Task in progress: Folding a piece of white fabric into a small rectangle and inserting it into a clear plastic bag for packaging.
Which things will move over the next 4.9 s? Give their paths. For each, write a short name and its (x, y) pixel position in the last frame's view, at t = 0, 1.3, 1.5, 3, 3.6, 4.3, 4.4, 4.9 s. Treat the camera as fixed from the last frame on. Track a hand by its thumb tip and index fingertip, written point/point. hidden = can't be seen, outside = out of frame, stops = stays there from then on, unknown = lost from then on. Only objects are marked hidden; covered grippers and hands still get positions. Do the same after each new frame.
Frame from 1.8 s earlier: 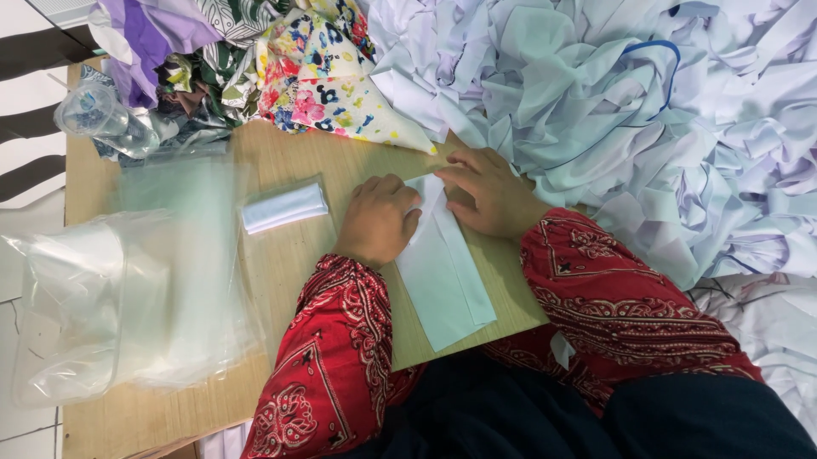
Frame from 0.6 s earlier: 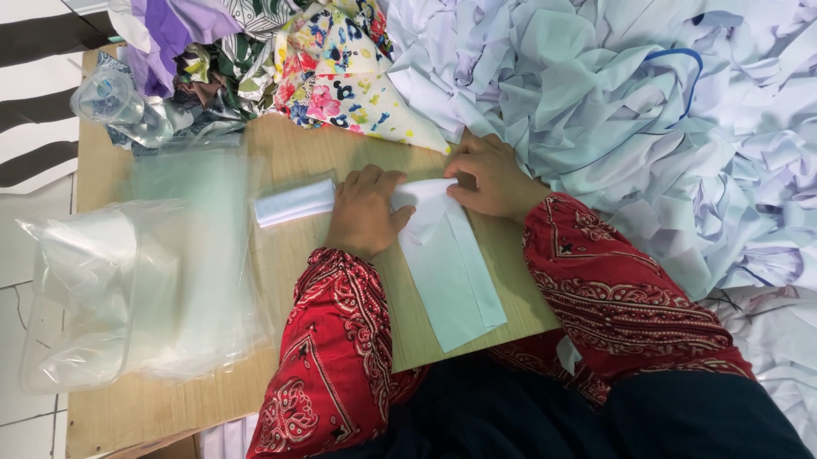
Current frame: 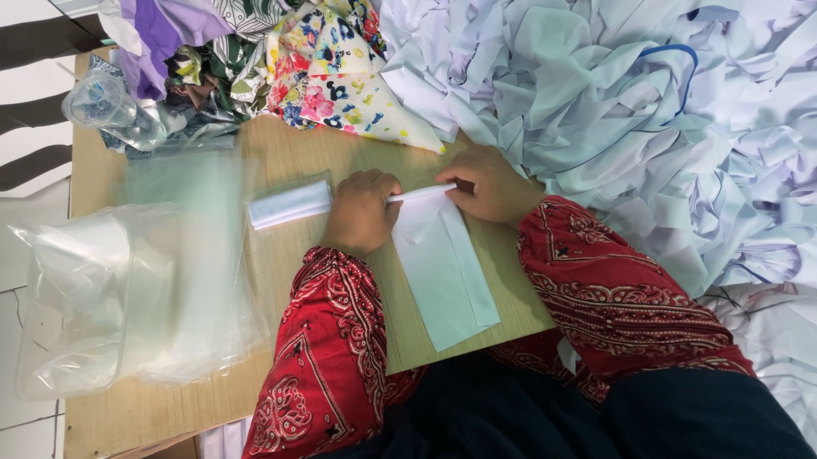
left hand: (394, 202)/(395, 199) (450, 231)/(439, 213) (446, 232)/(437, 201) (379, 210)/(391, 210) (410, 223)/(416, 221) (446, 225)/(447, 216) (448, 230)/(448, 217) (451, 231)/(447, 217)
right hand: (450, 192)/(442, 183) (458, 207)/(449, 202) (457, 211)/(448, 207) (455, 211)/(449, 205) (459, 200)/(458, 199) (457, 207)/(459, 197) (456, 208)/(458, 198) (462, 242)/(463, 201)

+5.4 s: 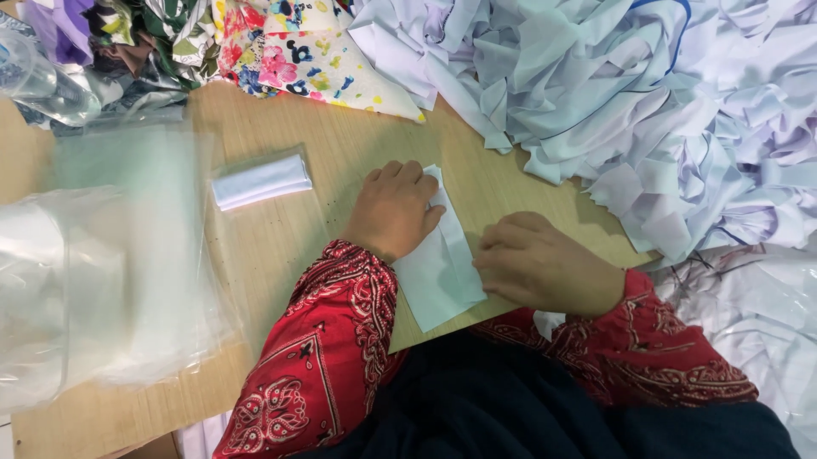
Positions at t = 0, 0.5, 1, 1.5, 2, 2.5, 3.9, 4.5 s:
white fabric piece: (433, 252) (428, 256) (433, 265) (439, 275) (438, 274) (430, 263) (427, 250) (436, 280)
left hand: (439, 208)/(427, 195) (456, 222)/(427, 197) (480, 271)/(433, 217) (487, 287)/(443, 216) (485, 293)/(443, 218) (460, 319)/(450, 291) (440, 299)/(431, 295) (447, 331)/(441, 326)
right hand: (482, 291)/(474, 266) (481, 305)/(481, 295) (486, 315)/(487, 305) (491, 325)/(493, 314) (489, 311)/(488, 304) (473, 284)/(470, 283) (469, 282)/(472, 284) (484, 314)/(481, 314)

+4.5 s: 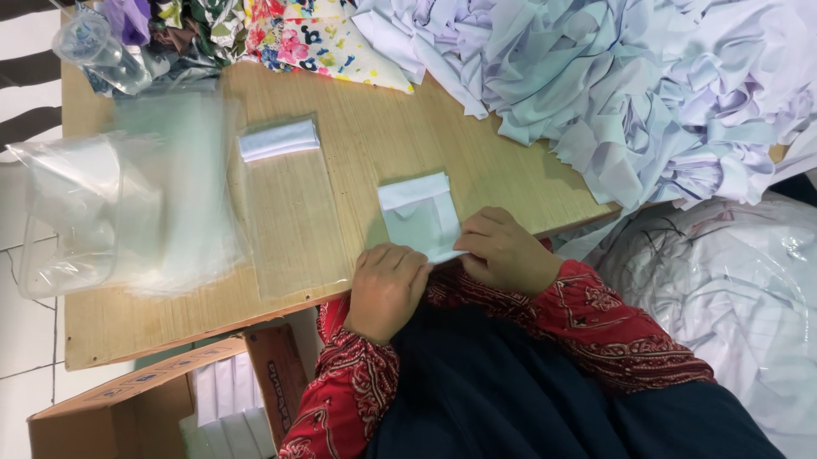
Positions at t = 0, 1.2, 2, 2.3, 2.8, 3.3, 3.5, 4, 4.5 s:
left hand: (427, 263)/(423, 259) (408, 247)/(411, 228) (430, 226)/(442, 224) (438, 230)/(443, 223) (429, 225)/(442, 224) (440, 222)/(441, 216) (441, 218)/(440, 214) (434, 218)/(440, 206) (430, 216)/(434, 212)
right hand: (461, 252)/(459, 251) (461, 243)/(462, 239) (458, 239)/(452, 238) (456, 249)/(454, 237) (456, 241)/(456, 234) (454, 211)/(447, 212) (454, 211)/(446, 206) (449, 213)/(445, 203) (449, 213)/(446, 210)

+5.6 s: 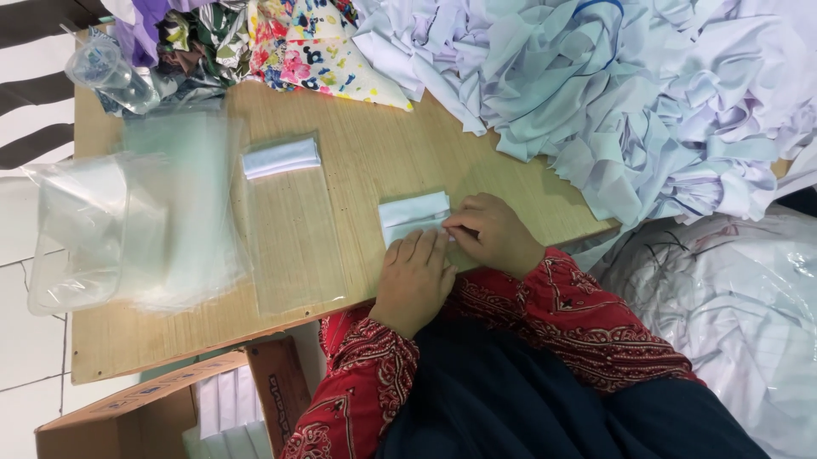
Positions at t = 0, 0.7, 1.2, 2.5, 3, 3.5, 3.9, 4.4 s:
left hand: (454, 264)/(446, 232) (454, 256)/(447, 221) (455, 255)/(445, 219) (456, 254)/(444, 224) (445, 275)/(427, 240) (436, 265)/(428, 241) (458, 287)/(432, 236) (453, 284)/(424, 236)
right hand: (449, 224)/(442, 229) (445, 207)/(441, 208) (444, 210)/(441, 206) (445, 217)/(437, 215) (450, 233)/(442, 234) (454, 242)/(450, 239) (455, 242)/(449, 238) (446, 261)/(439, 239)

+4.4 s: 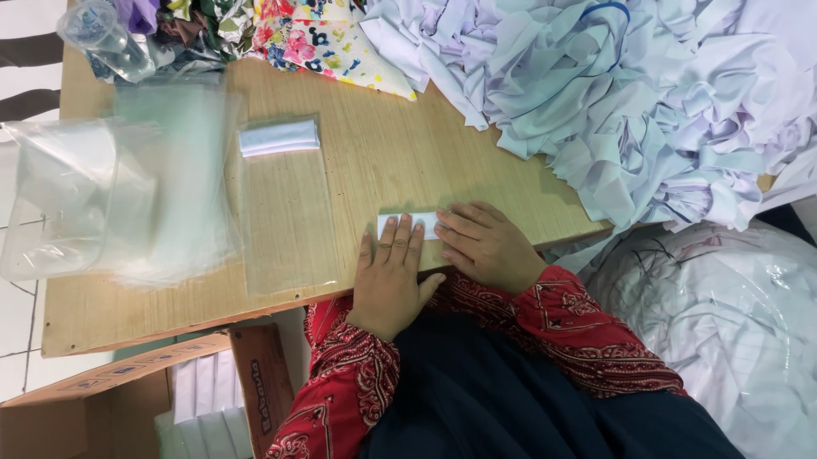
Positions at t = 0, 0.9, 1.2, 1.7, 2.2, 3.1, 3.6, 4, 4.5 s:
white fabric piece: (411, 227) (409, 228) (429, 252) (428, 268) (446, 235) (443, 202) (445, 203) (446, 206) (452, 211)
clear plastic bag with folded white fabric: (286, 203) (286, 203) (286, 203) (286, 203) (288, 206) (306, 208) (314, 203) (324, 199) (334, 199)
left hand: (446, 277)/(419, 227) (427, 260)/(407, 225) (426, 259)/(422, 254) (426, 272)/(420, 274) (310, 299)/(284, 284) (320, 291)/(323, 290) (334, 279)/(337, 279) (360, 268)/(360, 271) (369, 269)/(369, 267)
right hand: (440, 254)/(434, 231) (445, 232)/(440, 226) (463, 250)/(455, 247) (451, 263)/(448, 264) (457, 239)/(454, 232) (451, 216)/(455, 211) stops

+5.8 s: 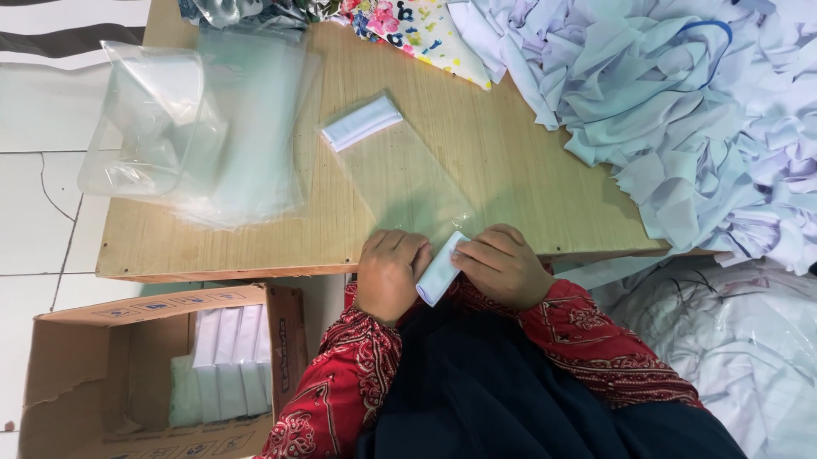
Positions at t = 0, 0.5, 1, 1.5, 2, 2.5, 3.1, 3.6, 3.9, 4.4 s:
white fabric piece: (442, 268) (443, 275) (452, 250) (453, 246) stops
clear plastic bag with folded white fabric: (397, 173) (399, 173) (401, 175) (403, 177) (405, 178) (402, 174) (400, 169) (403, 170) (405, 170) (416, 170)
left hand: (429, 242)/(425, 244) (428, 240)/(425, 242) (417, 257)/(427, 245) (417, 261)/(418, 257) (417, 258)/(415, 257) (414, 251)/(415, 252) (423, 259)/(425, 258) (440, 271)/(437, 252) (440, 260)/(438, 252) (436, 259)/(437, 256)
right hand: (458, 255)/(456, 261) (457, 261)/(452, 265) (458, 255)/(455, 242) (462, 245)/(463, 246) (445, 258)/(438, 259) (443, 252)/(433, 253) (437, 259)/(427, 255) (478, 245)/(473, 216) (481, 241)/(471, 218) (482, 243)/(478, 235)

